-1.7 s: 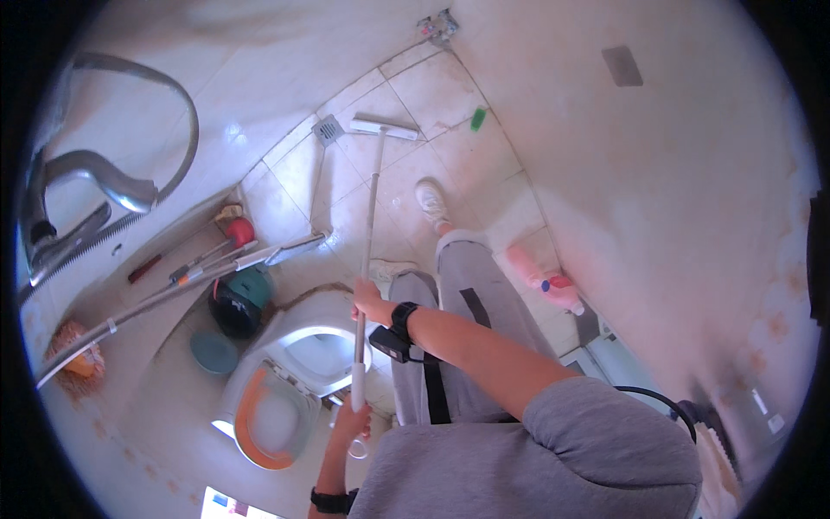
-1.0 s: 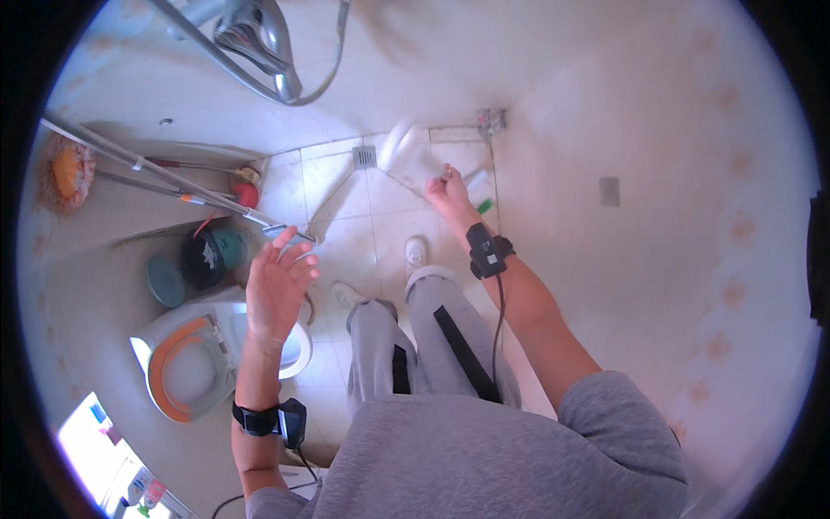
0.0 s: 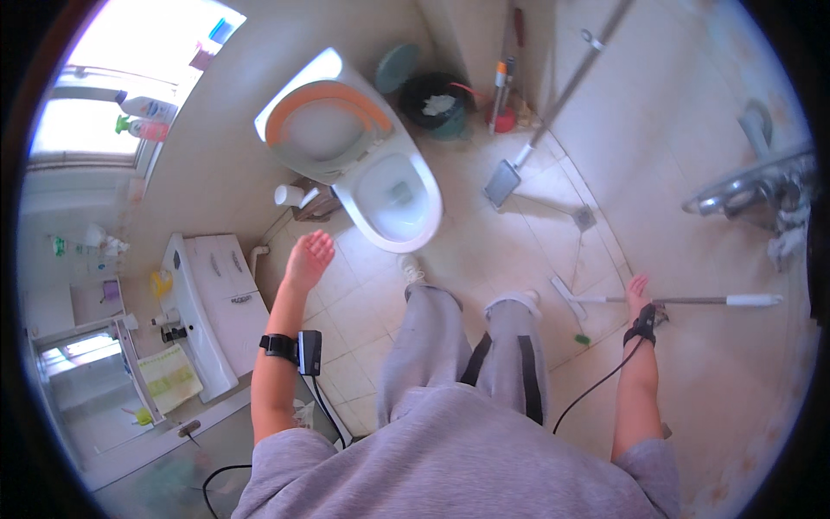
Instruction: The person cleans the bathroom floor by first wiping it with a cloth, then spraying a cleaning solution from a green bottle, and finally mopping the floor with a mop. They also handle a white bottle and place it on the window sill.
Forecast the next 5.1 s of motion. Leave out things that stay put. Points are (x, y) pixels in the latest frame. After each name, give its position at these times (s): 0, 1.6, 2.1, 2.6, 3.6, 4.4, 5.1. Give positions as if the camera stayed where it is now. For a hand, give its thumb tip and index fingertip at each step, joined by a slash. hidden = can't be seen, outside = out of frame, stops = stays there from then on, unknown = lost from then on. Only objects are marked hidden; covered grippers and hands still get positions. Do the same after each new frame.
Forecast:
white cleaner bottle with orange-striped label: (149, 109) (153, 117) (215, 157) (475, 279) (644, 373) (608, 399) (624, 396)
dark blue bottle cap: (121, 97) (114, 109) (216, 90) (497, 160) (616, 248) (571, 271) (560, 272)
left hand: (310, 234)/(320, 233) (128, 103)/(127, 102) (190, 119)/(207, 90) (499, 188)/(516, 158) (658, 288)/(631, 277) (598, 275)/(576, 277) (586, 278)/(569, 275)
right hand: (648, 296)/(646, 282) (376, 170)/(377, 168) (287, 161)/(291, 149) (465, 278)/(496, 244) (586, 362)/(611, 356) (593, 393)/(596, 405) (606, 391)/(612, 400)

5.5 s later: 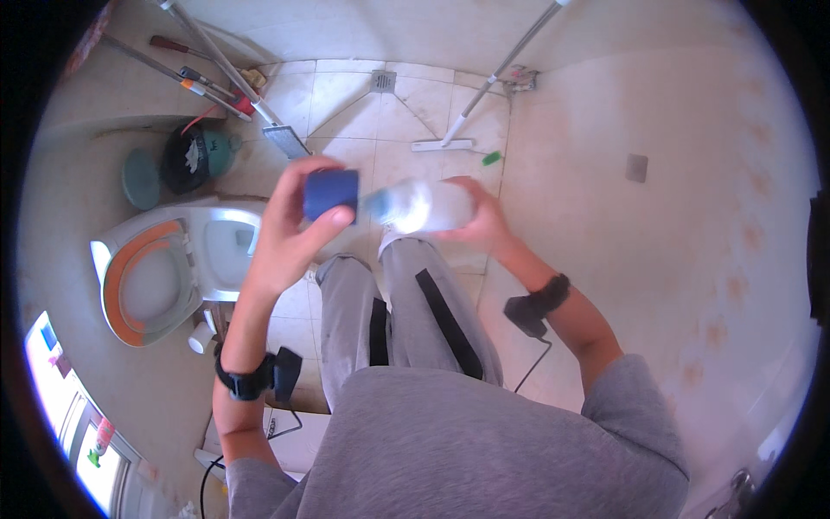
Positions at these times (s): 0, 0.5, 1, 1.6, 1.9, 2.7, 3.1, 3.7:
white cleaner bottle with orange-striped label: (428, 206) (230, 305) (129, 400) (130, 390) (138, 401) (86, 429) (81, 401) (77, 405)
dark blue bottle cap: (331, 196) (137, 381) (95, 456) (90, 443) (93, 446) hidden hidden hidden
left hand: (352, 215)/(334, 170) (168, 378)/(145, 355) (96, 445)/(77, 430) (97, 447)/(81, 408) (103, 451)/(87, 415) unknown
right hand: (433, 232)/(446, 188) (235, 344)/(227, 294) (140, 425)/(120, 393) (139, 425)/(122, 387) (142, 438)/(127, 399) (108, 401)/(94, 365) (124, 383)/(108, 348) (131, 387)/(114, 349)

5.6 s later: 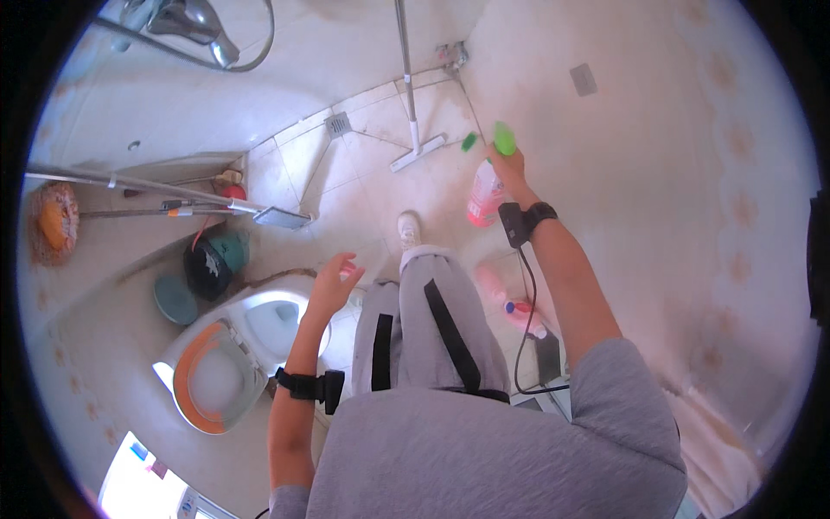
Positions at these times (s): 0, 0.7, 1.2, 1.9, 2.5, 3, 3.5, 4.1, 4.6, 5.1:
pink spray bottle with green trigger: (489, 186) (481, 165) (469, 174) (372, 204) (344, 216) (392, 210) (456, 222) (484, 219) (471, 223) (478, 259)
left hand: (362, 271)/(354, 258) (356, 251)/(351, 244) (356, 257)/(351, 252) (345, 271)/(341, 266) (339, 274)/(336, 270) (343, 275)/(340, 271) (360, 268)/(356, 264) (376, 255)/(372, 252) (388, 252)/(384, 248) (389, 253)/(386, 250)
right hand: (486, 149)/(490, 149) (479, 125)/(477, 123) (457, 139)/(455, 130) (332, 191)/(330, 179) (308, 213)/(302, 200) (352, 201)/(349, 185) (424, 199)/(428, 185) (479, 185)/(482, 176) (469, 193)/(476, 180) (470, 236)/(477, 228)

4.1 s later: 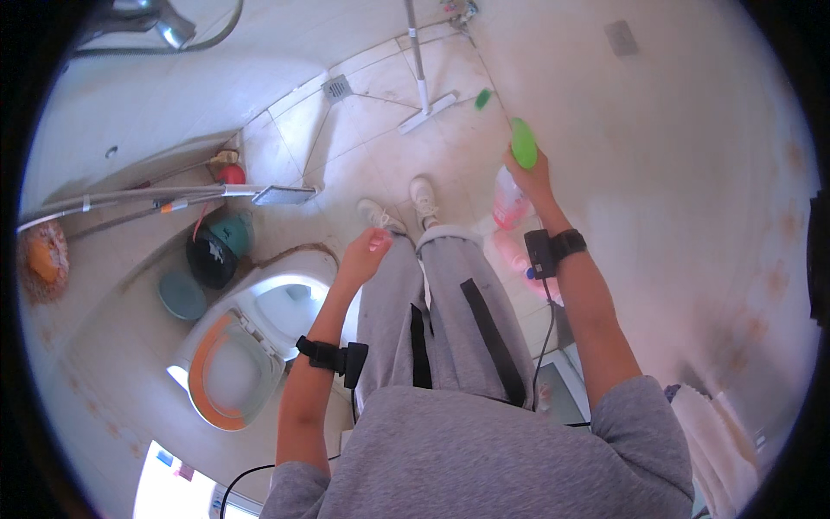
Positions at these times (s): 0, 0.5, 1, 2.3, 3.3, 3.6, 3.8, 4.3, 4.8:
pink spray bottle with green trigger: (512, 191) (505, 195) (511, 235) (407, 211) (344, 225) (295, 324) (270, 399) (239, 516) (233, 492)
left hand: (388, 240)/(384, 235) (402, 235)/(398, 230) (403, 236)/(400, 231) (379, 246)/(375, 241) (367, 250)/(344, 244) (325, 311)/(290, 305) (287, 389)/(264, 384) (236, 498)/(237, 503) (232, 482)/(234, 484)
right hand: (508, 154)/(512, 142) (496, 163)/(504, 148) (496, 209)/(505, 200) (363, 194)/(366, 177) (318, 222)/(300, 208) (278, 337)/(248, 317) (265, 405)/(219, 383) (237, 410)/(220, 395) (231, 407)/(215, 393)

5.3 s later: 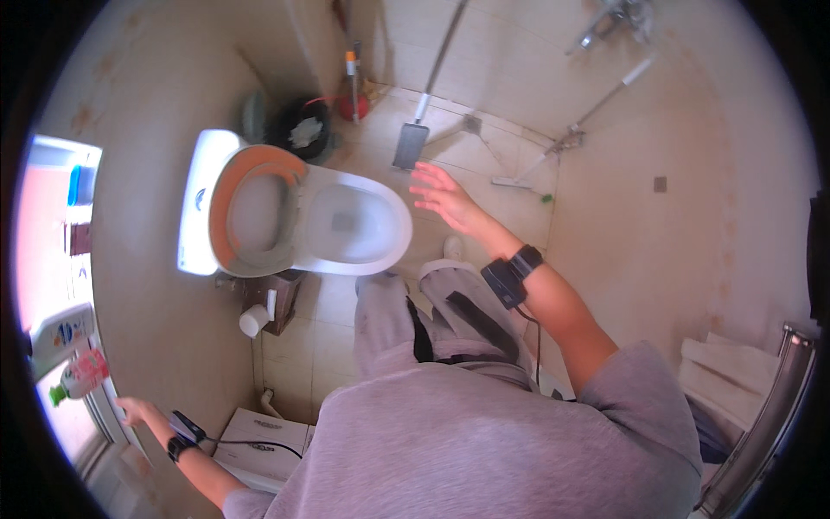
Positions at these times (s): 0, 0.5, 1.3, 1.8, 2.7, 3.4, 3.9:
long-handled white floor squeegee mop: (580, 123) (580, 123) (571, 132) (506, 200) (525, 174) (536, 170) (522, 162)
left hand: (115, 393)/(127, 416) (274, 287)/(287, 285) (547, 97)/(546, 110) (506, 251)/(493, 252) (521, 249)/(515, 248) (545, 219)/(540, 221) (538, 204)/(532, 208)
right hand: (427, 187)/(419, 171) (585, 142)/(582, 140) (583, 111)/(579, 117) (480, 225)/(477, 212) (518, 175)/(513, 185) (527, 166)/(525, 178) (509, 160)/(507, 167)

